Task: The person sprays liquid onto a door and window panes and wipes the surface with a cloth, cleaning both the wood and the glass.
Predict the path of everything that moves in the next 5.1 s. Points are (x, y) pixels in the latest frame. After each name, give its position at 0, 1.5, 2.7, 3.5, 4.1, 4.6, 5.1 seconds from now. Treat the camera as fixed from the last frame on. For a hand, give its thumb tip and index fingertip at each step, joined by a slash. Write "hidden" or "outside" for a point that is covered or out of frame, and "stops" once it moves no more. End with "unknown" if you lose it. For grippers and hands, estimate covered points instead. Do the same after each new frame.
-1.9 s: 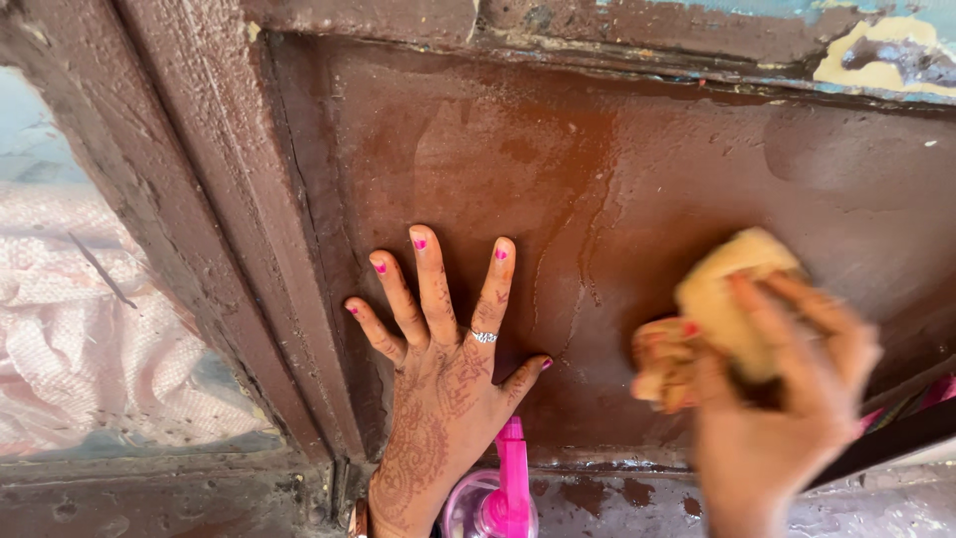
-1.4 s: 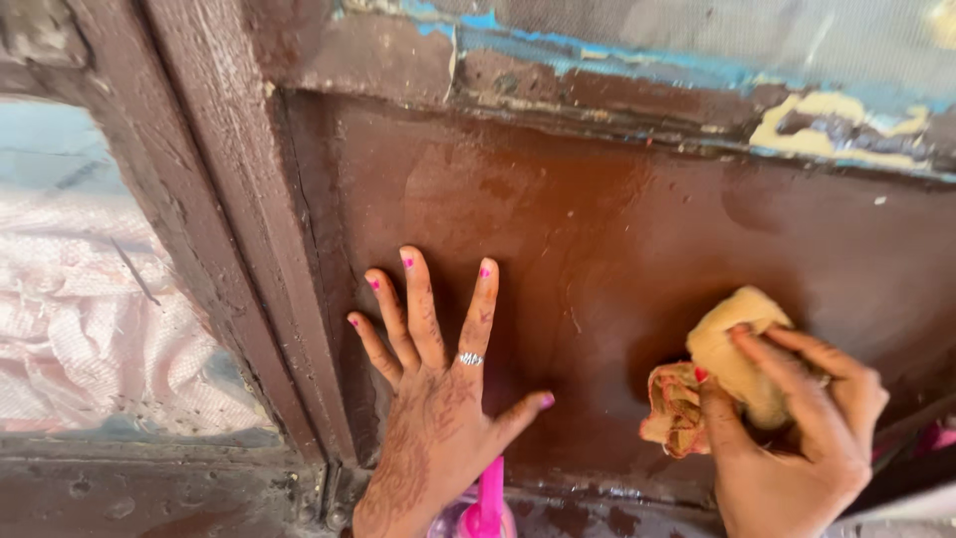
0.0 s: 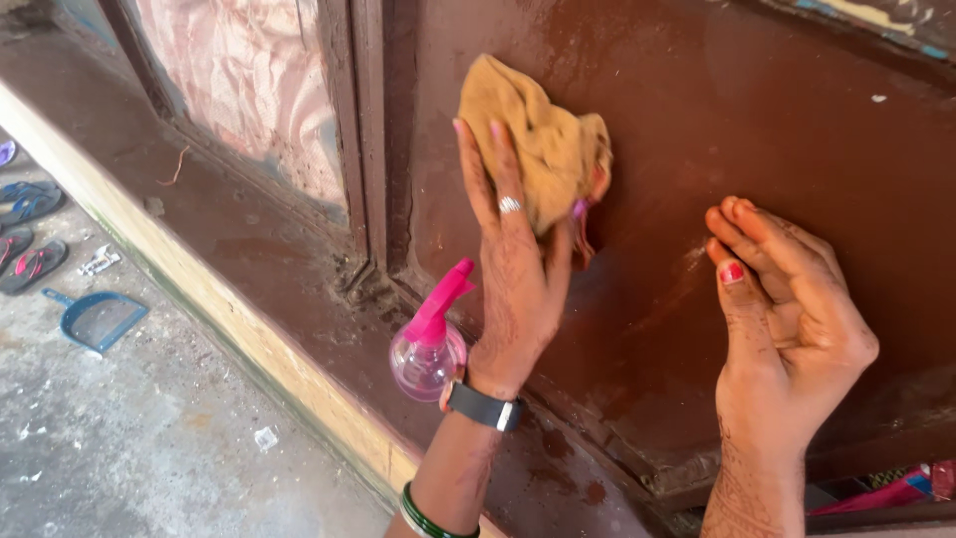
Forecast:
tan cleaning cloth: (538, 149) (576, 176) (507, 89) (528, 136) (505, 92) (524, 72) (542, 175)
left hand: (560, 228)/(488, 130) (529, 217)/(575, 149) (510, 187)/(490, 60) (514, 205)/(508, 85) (495, 181)/(505, 66) (509, 140)/(516, 46) (522, 219)/(515, 141)
right hand: (731, 255)/(752, 207) (726, 246)/(719, 221) (847, 152)/(847, 66) (858, 143)/(872, 67) (861, 144)/(873, 83) (866, 140)/(873, 78) (873, 156)/(880, 91)

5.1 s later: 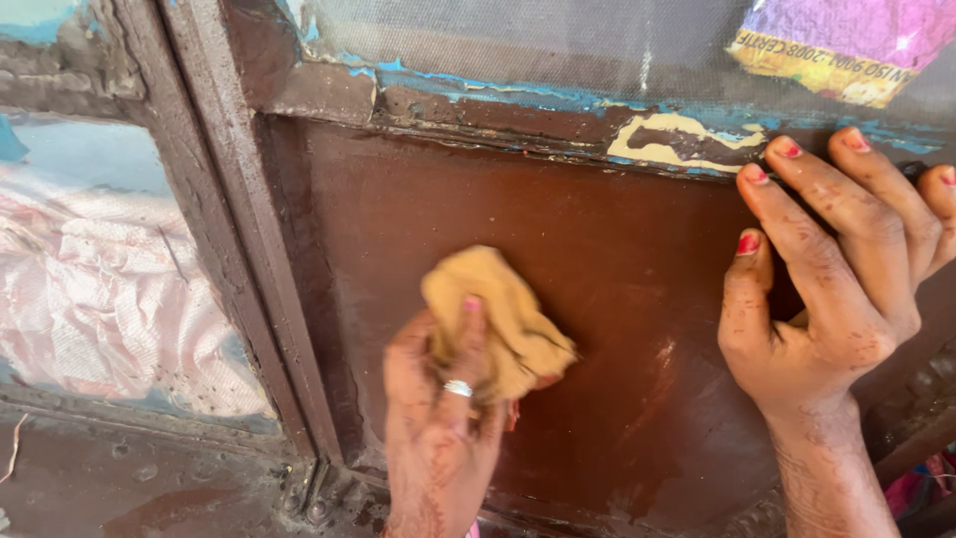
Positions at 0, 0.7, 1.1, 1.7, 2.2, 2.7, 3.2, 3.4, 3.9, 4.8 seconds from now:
tan cleaning cloth: (494, 324) (518, 276) (449, 275) (372, 249) (559, 290) (418, 222) (381, 262) (376, 266) (496, 280) (438, 250)
left hand: (491, 372)/(457, 303) (501, 336)/(494, 257) (461, 340)/(418, 250) (410, 306)/(357, 218) (533, 350)/(552, 266) (435, 289)/(404, 202) (412, 309)/(342, 233) (411, 308)/(335, 236) (481, 340)/(469, 250) (452, 308)/(405, 223)
right hand: (766, 239)/(748, 193) (764, 228)/(739, 181) (770, 240)/(745, 179) (775, 251)/(746, 181) (767, 237)/(746, 183) (762, 240)/(742, 187) (769, 244)/(744, 184) (751, 234)/(741, 177) (755, 228)/(756, 175) (742, 237)/(751, 188)

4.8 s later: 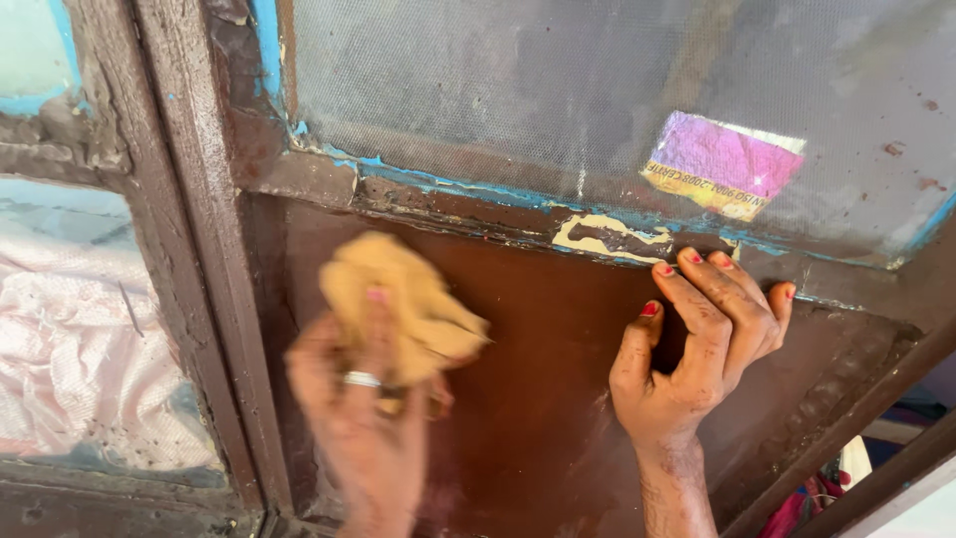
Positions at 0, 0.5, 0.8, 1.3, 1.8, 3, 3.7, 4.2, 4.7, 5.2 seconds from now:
tan cleaning cloth: (400, 314) (361, 314) (446, 322) (341, 285) (411, 340) (410, 338) (478, 376) (402, 307) (408, 324) (405, 315)
left hand: (412, 365)/(371, 292) (398, 363)/(357, 302) (451, 371)/(426, 309) (362, 337)/(315, 265) (389, 387)/(394, 327) (392, 380)/(409, 331) (456, 401)/(506, 364) (387, 362)/(402, 301) (394, 361)/(426, 321) (402, 388)/(418, 314)

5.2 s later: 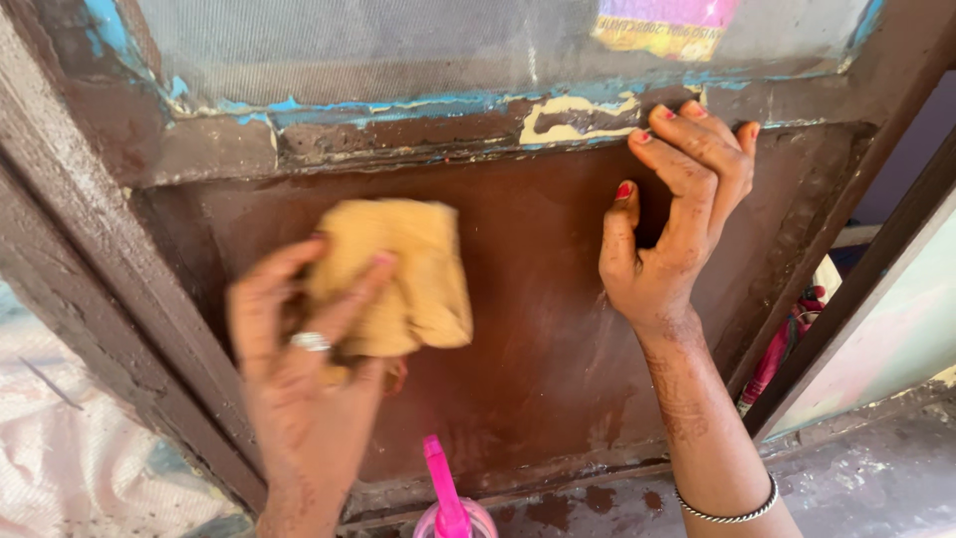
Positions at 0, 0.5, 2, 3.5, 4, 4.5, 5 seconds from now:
tan cleaning cloth: (388, 279) (369, 282) (336, 254) (569, 268) (524, 292) (528, 278) (640, 273)
left hand: (412, 356)/(405, 272) (394, 359)/(373, 271) (397, 305)/(339, 238) (363, 127)/(319, 29) (353, 150)/(324, 130) (368, 150)/(319, 62) (366, 150)/(318, 69)
right hand: (636, 191)/(639, 142) (642, 193)/(644, 138) (642, 197)/(640, 148) (523, 292)/(611, 204) (499, 329)/(516, 257) (486, 308)/(523, 240) (605, 289)/(650, 212)

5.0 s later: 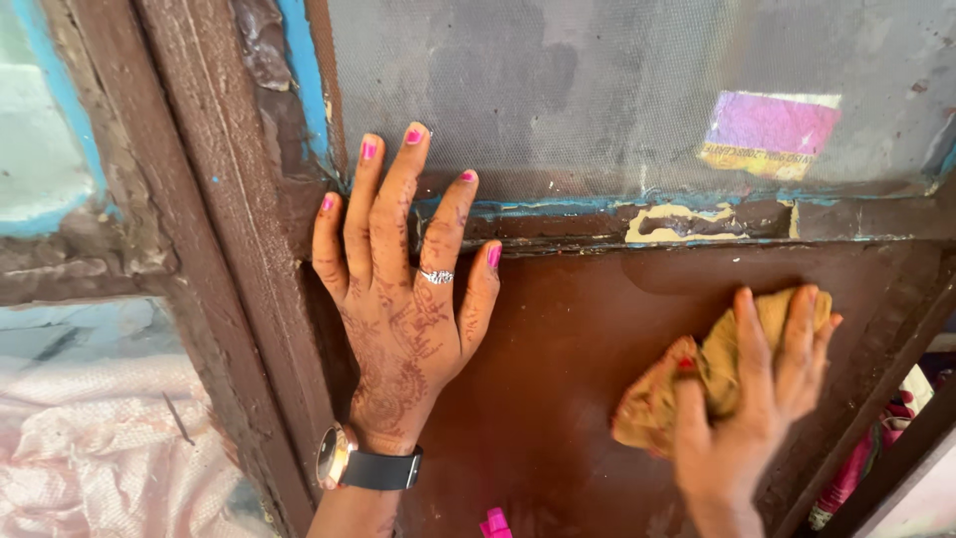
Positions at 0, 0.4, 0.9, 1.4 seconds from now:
tan cleaning cloth: (724, 366) (598, 384) (764, 366) (596, 374)
left hand: (489, 237)/(465, 171) (487, 239)/(462, 176) (489, 239)/(468, 181) (502, 248)/(472, 191)
right hand: (685, 378)/(737, 308) (576, 404)/(559, 361) (745, 352)/(784, 313) (582, 395)/(560, 369)

